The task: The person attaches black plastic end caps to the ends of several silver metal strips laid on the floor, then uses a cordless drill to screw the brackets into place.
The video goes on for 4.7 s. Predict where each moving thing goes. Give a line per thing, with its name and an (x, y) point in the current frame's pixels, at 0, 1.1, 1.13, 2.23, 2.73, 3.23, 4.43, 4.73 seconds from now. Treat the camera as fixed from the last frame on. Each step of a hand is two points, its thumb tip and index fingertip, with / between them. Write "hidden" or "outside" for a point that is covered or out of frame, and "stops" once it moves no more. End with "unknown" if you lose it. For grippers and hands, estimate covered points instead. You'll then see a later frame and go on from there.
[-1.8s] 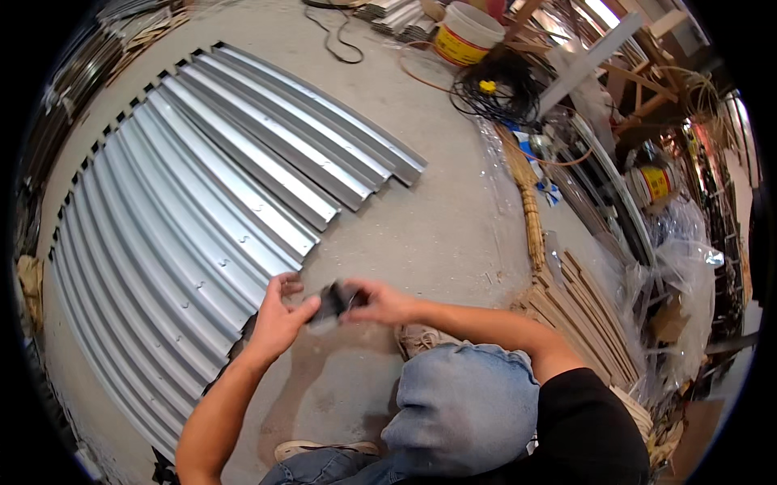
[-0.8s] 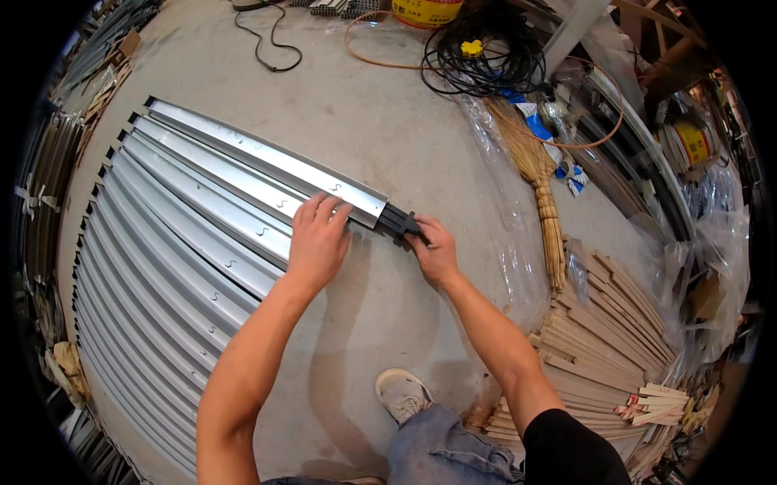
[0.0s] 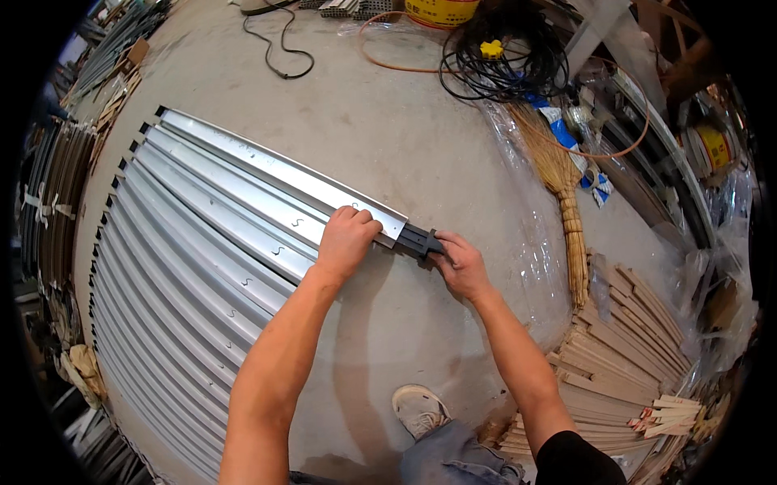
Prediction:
black plastic end cap: (420, 242) (421, 242) (422, 242) (413, 223) (411, 222) (427, 216) stops
black plastic end cap: hidden hidden hidden hidden hidden outside (387, 331) (401, 257)
silver metal strip: (285, 167) (279, 168) (282, 170) (294, 163) (313, 163) hidden (300, 149) (300, 149)
left hand: (368, 235)/(373, 233) (368, 236)/(369, 227) (370, 237)/(371, 227) (379, 222)/(379, 215) (347, 272)/(344, 247) outside (386, 354)/(382, 354) (361, 252)/(357, 236)
right hand: (434, 255)/(434, 243) (415, 259)/(427, 233) (414, 258)/(427, 232) (403, 236)/(415, 210) (418, 228)/(423, 211) (464, 197)/(470, 183) (395, 356)/(401, 325) (412, 269)/(421, 243)

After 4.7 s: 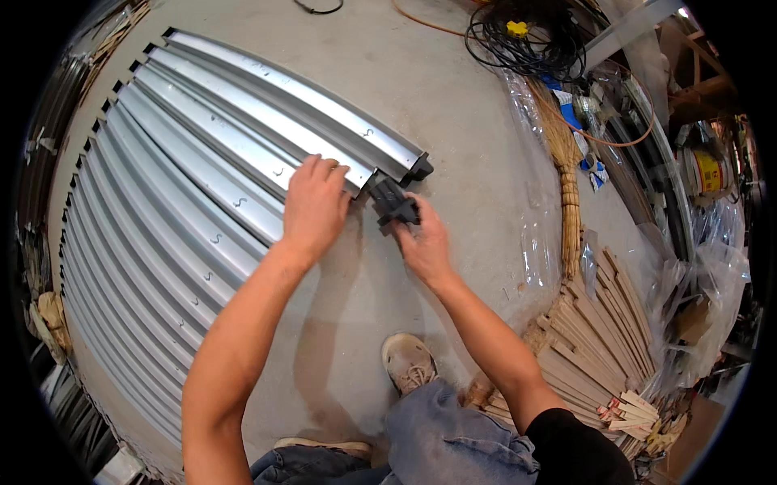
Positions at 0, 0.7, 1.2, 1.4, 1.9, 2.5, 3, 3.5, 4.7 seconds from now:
black plastic end cap: (393, 204) (389, 194) (378, 183) (370, 190) stops
black plastic end cap: outside outside outside outside outside (213, 466) (286, 361) (357, 227) (344, 221)
left hand: (350, 196)/(349, 178) (335, 182)/(337, 180) (340, 183)/(343, 181) (328, 200)/(329, 177) (240, 467)/(230, 471) (236, 461)/(233, 456) (288, 336)/(301, 335) (318, 198)/(317, 187) (272, 281)/(267, 260)
right hand: (397, 224)/(410, 198) (393, 217)/(398, 188) (378, 199)/(383, 184) (388, 202)/(399, 181) (410, 299)/(409, 286) (355, 368)/(349, 354) (312, 362)/(311, 323) (357, 252)/(372, 229) (386, 247)/(394, 226)

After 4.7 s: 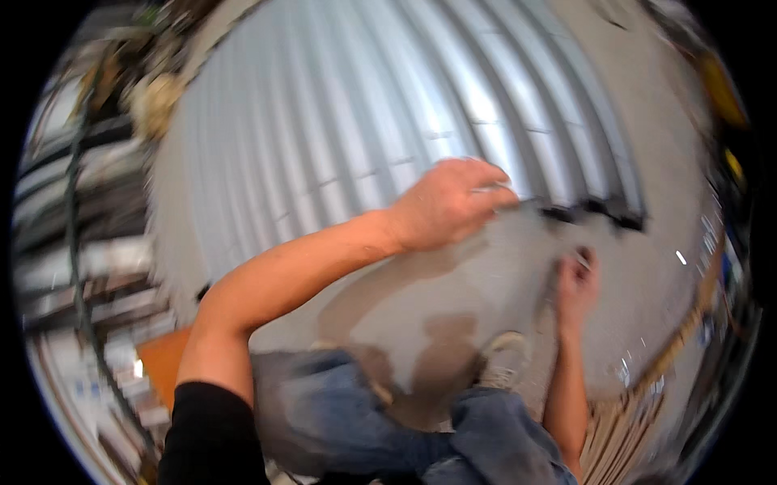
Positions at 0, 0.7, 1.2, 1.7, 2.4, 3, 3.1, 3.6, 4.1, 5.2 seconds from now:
black plastic end cap: hidden (229, 273) (242, 284) (489, 339) (548, 230) (543, 228) (543, 221) (576, 258) stops
black plastic end cap: hidden hidden hidden hidden hidden hidden hidden hidden (240, 353) (259, 369)
silver metal strip: (481, 50) (481, 50) (481, 50) (481, 50) (481, 57) (484, 65) (485, 67) hidden hidden hidden
left hand: (490, 215)/(511, 197) (233, 283)/(217, 284) (229, 290)/(238, 275) (485, 304)/(482, 291) (503, 179)/(505, 175) (506, 184)/(509, 178) (508, 187)/(511, 180) (414, 229)/(430, 211) (255, 334)/(236, 334) (270, 373)/(252, 358)
right hand: (570, 261)/(583, 248) (541, 318)/(542, 304) (459, 323)/(464, 304) (477, 344)/(494, 314) (520, 241)/(545, 232) (520, 236)/(545, 223) (522, 228)/(546, 213) (539, 275)/(558, 260) (574, 320)/(576, 299) (419, 359)/(415, 344)

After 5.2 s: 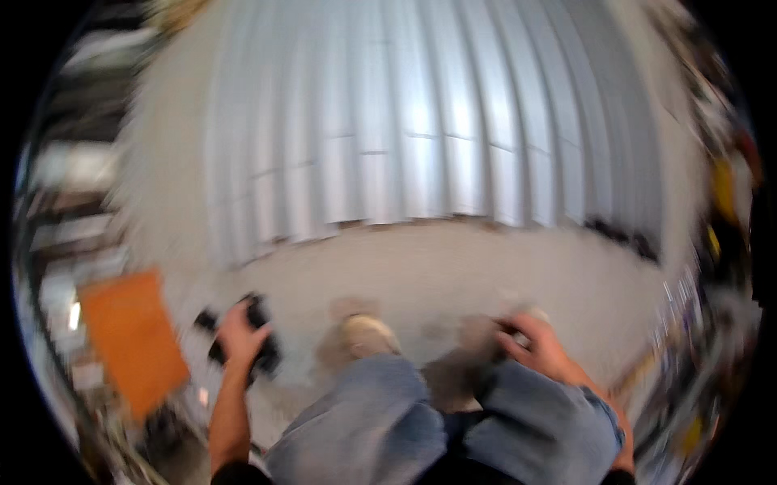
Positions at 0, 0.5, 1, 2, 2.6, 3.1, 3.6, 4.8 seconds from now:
black plastic end cap: (253, 315) (508, 378) (596, 352) (607, 335) (625, 304) (625, 295) (623, 288) (623, 288)
left hand: (266, 323)/(246, 299) (486, 333)/(487, 339) (560, 334)/(568, 336) (574, 339)/(577, 298) (597, 263)/(610, 256) (595, 263)/(605, 257) (510, 284)/(534, 272) (537, 313)/(522, 319)
right hand: (505, 341)/(502, 325) (493, 387)/(508, 329) (571, 374)/(591, 326) (576, 345)/(590, 328) (588, 306)/(611, 295) (591, 294)/(614, 287) (585, 302)/(608, 296) (538, 365)/(561, 314)

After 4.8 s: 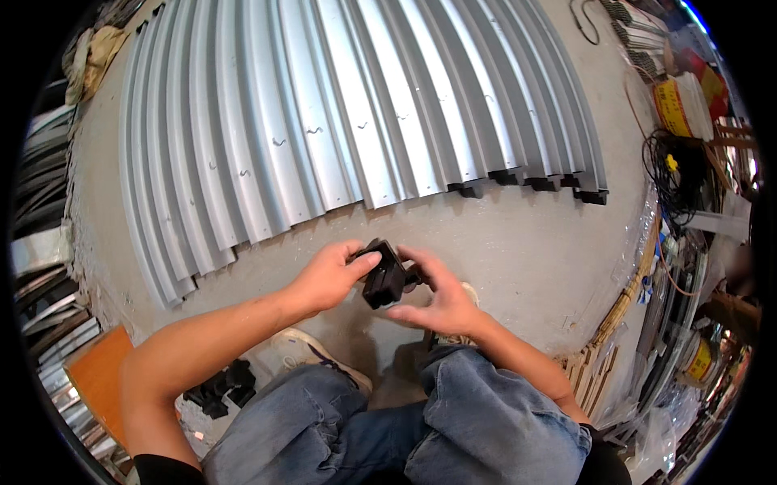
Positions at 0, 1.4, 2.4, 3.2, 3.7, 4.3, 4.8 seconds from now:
black plastic end cap: (387, 274) (433, 222) (426, 205) stops
black plastic end cap: hidden hidden hidden (326, 306) (372, 272) (389, 260) (392, 234)
left hand: (375, 261)/(371, 273) (402, 187)/(406, 170) (245, 327)/(230, 312) (334, 307)/(325, 303) (360, 250)/(377, 271) (373, 268)/(380, 274) (364, 227)/(372, 202)
right hand: (396, 313)/(401, 250) (425, 245)/(443, 221) (458, 259)/(467, 236) (371, 337)/(353, 282) (391, 304)/(390, 262) (392, 293)/(405, 254) (391, 260)/(410, 232)

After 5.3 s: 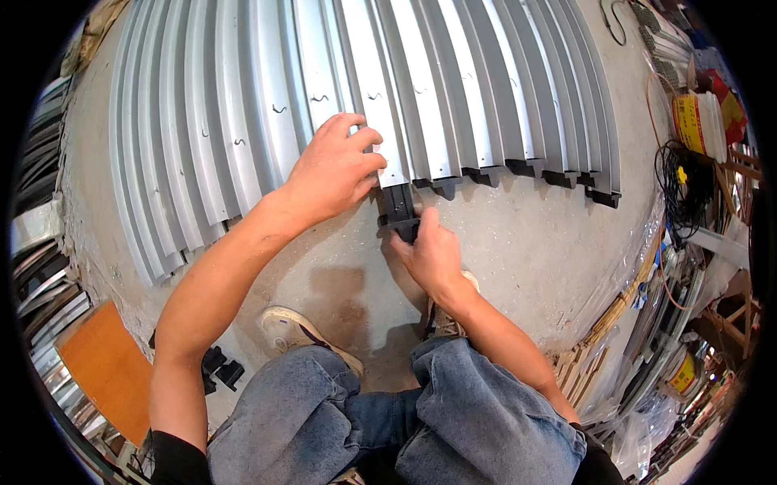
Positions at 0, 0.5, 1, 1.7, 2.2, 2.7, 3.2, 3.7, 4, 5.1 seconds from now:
black plastic end cap: (399, 212) (399, 199) (401, 196) (395, 193) stops
black plastic end cap: hidden hidden hidden hidden (211, 357) (265, 290) (378, 274) (345, 260) (352, 223) (356, 207)
left hand: (368, 178)/(379, 166) (371, 177)/(376, 177) (365, 178)/(374, 181) (263, 271)/(259, 252) (224, 359)/(194, 351) (254, 309)/(253, 298) (364, 269)/(368, 257) (342, 293)/(333, 269) (332, 254)/(326, 231) (315, 169)/(328, 149)
right hand: (394, 235)/(419, 221) (397, 216)/(416, 210) (395, 216)/(407, 221) (399, 244)/(413, 244) (433, 292)/(437, 285) (334, 325)/(319, 289) (372, 295)/(392, 256) (369, 257)/(361, 248) (350, 251)/(379, 214) (352, 229)/(372, 233)

